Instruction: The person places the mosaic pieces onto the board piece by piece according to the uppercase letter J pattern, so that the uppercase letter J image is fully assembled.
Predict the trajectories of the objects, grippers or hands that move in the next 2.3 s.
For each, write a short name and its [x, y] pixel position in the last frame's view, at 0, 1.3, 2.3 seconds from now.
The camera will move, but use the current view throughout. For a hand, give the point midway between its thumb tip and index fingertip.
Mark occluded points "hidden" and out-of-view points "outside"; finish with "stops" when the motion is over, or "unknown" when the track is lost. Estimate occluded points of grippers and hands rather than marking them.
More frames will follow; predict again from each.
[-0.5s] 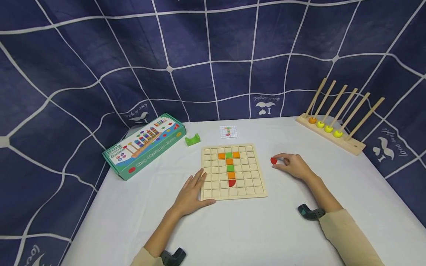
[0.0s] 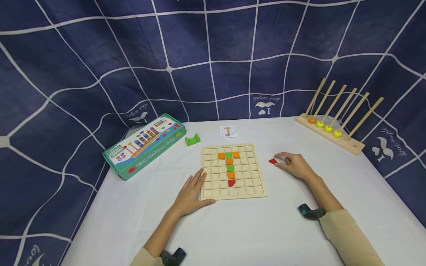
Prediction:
red quarter-circle mosaic piece: [273, 161] [231, 179] [224, 183]
right hand: [275, 162] [230, 183] [222, 187]

